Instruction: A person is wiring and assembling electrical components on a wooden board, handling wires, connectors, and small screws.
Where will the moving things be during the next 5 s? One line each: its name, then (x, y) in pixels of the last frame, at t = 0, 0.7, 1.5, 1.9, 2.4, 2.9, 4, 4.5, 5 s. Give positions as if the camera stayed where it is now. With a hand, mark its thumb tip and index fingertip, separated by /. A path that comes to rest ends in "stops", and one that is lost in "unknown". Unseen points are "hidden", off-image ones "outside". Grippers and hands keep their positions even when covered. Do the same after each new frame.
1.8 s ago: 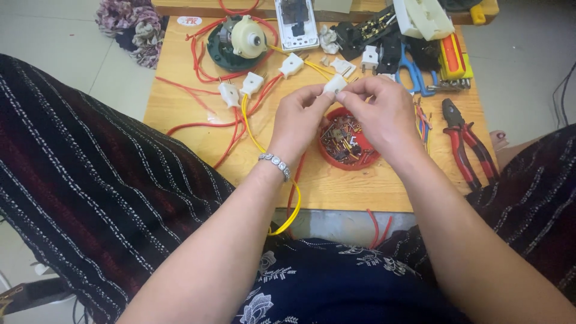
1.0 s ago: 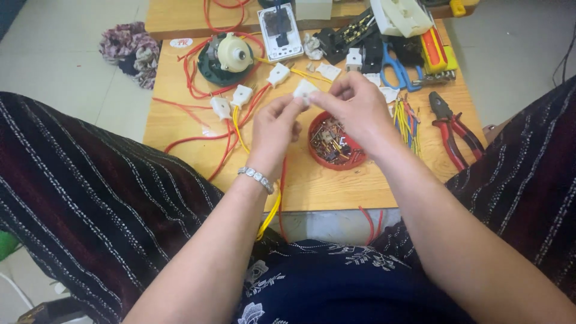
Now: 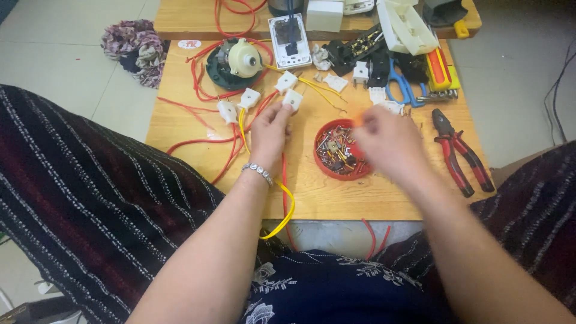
orange screwdriver: (358, 121) (319, 122) (320, 121) (318, 119) (325, 126) stops
left hand: (288, 106)/(290, 105) (288, 109)/(289, 106) (293, 110)/(292, 107) (302, 111)/(294, 106) (299, 113)/(293, 105) stops
right hand: (360, 134)/(363, 123) (324, 131)/(322, 122) (324, 129)/(321, 122) (328, 129)/(325, 128) (330, 138)/(334, 125) (326, 139)/(331, 123) stops

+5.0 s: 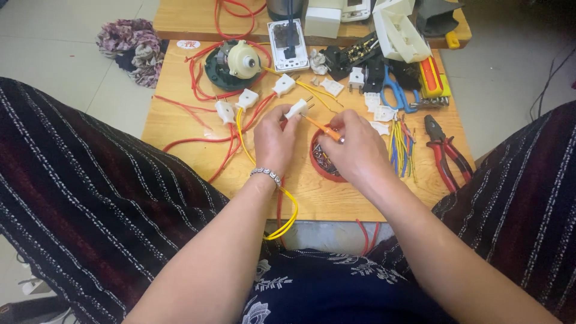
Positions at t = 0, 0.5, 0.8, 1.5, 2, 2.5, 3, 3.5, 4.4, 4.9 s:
orange screwdriver: (328, 131) (322, 128) (319, 126) (314, 124) (316, 125) (314, 124) (315, 124) (315, 125) (317, 131) (314, 128)
right hand: (325, 140)/(332, 128) (324, 137)/(330, 131) (326, 134)/(329, 133) (324, 130)/(327, 133) (326, 134)/(326, 135) (322, 135)/(322, 138) (324, 129)/(324, 125) (324, 134)/(321, 135) (318, 140)/(313, 130) (316, 138)/(316, 133)

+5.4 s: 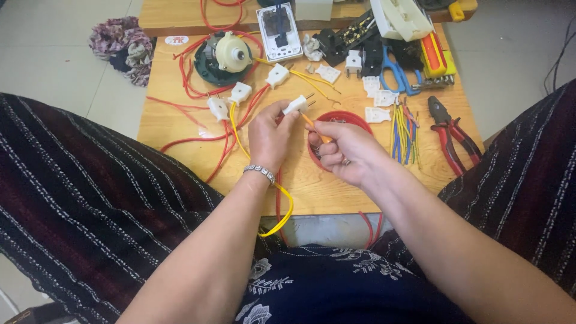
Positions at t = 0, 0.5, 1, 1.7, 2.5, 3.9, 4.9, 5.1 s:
white plug with red cord: (295, 105) (295, 104) (295, 105) (261, 88) (256, 86) (253, 77) stops
orange screwdriver: (316, 129) (312, 122) (320, 129) (366, 109) (373, 117) (382, 112) (341, 128) (343, 130)
left hand: (297, 115)/(293, 105) (297, 115)/(293, 105) (297, 114)/(291, 105) (266, 98)/(261, 89) (259, 107)/(249, 77) (304, 127)/(306, 120) (303, 138)/(304, 118) (307, 137)/(304, 119)
right hand: (313, 124)/(312, 126) (314, 121)/(310, 122) (313, 122)/(309, 125) (379, 109)/(381, 97) (379, 118)/(389, 104) (375, 125)/(385, 112) (365, 131)/(368, 118) (363, 132)/(367, 117)

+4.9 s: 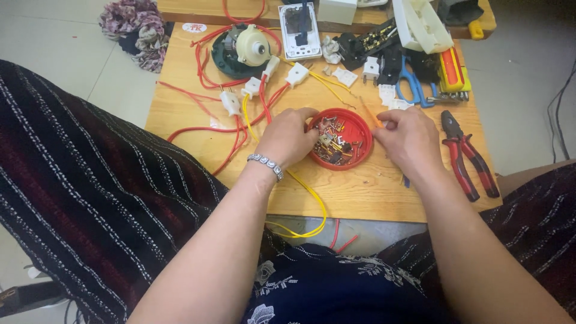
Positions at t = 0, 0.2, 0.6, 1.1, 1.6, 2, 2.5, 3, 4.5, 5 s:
orange screwdriver: (374, 119) (374, 122) (379, 122) (382, 133) stops
red wire with split ends: (199, 63) (199, 63) (199, 63) (199, 63) (199, 63) (199, 63) (199, 63) (196, 75) (342, 112) (343, 123)
left hand: (314, 133)/(316, 114) (318, 132)/(316, 114) (321, 134)/(320, 116) (312, 120)/(312, 111) (300, 113)/(304, 107) (298, 115)/(303, 106) (265, 77)/(263, 69) (213, 85)/(211, 82) (334, 131)/(336, 118) (338, 139)/(337, 126)
right hand: (375, 132)/(379, 119) (373, 133)/(379, 118) (379, 130)/(380, 117) (382, 121)/(381, 114) (380, 121)/(378, 115) (379, 122)/(377, 116) (376, 123)/(374, 116) (369, 125)/(368, 118) (363, 124)/(354, 123) (358, 109)/(354, 111)

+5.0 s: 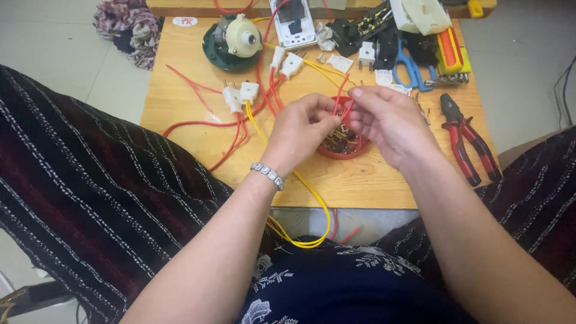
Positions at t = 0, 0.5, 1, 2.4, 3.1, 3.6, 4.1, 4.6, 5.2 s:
right hand: (356, 92)/(353, 94) (360, 101)/(360, 104) (361, 114)/(359, 123) (364, 109)/(360, 102) (367, 104)/(366, 115) (363, 92)/(358, 88) (364, 99)/(360, 91) (369, 101)/(369, 106) (365, 115)/(365, 124)

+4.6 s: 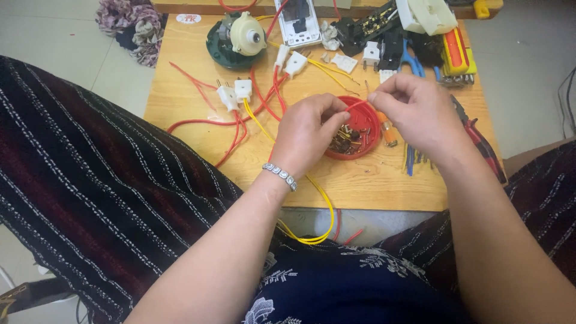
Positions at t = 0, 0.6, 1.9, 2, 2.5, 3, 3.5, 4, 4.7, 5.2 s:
orange screwdriver: (383, 123) (383, 123) (383, 123) (383, 123) (383, 123) (383, 123) (383, 123) (380, 118) (377, 114) (343, 103)
red wire with split ends: (355, 105) (354, 112) (311, 113) (310, 115) (321, 117) (348, 103) stops
small metal plug pin: hidden hidden hidden hidden hidden hidden hidden (348, 97) (314, 79) (299, 70)
left hand: (344, 118)/(345, 113) (340, 121)/(337, 116) (293, 82)/(287, 75) (294, 84)/(289, 83) (310, 91)/(304, 76) (324, 98)/(327, 89) (318, 96)/(324, 87) (344, 100)/(345, 99) (315, 88)/(316, 85) (294, 77)/(299, 78)
right hand: (376, 100)/(376, 105) (371, 114)/(371, 123) (361, 132)/(355, 128) (342, 137)/(335, 124) (337, 137)/(333, 122) (347, 131)/(343, 125) (343, 136)/(341, 132) (352, 107)/(353, 102) (386, 126)/(391, 123) (359, 106)/(348, 111)

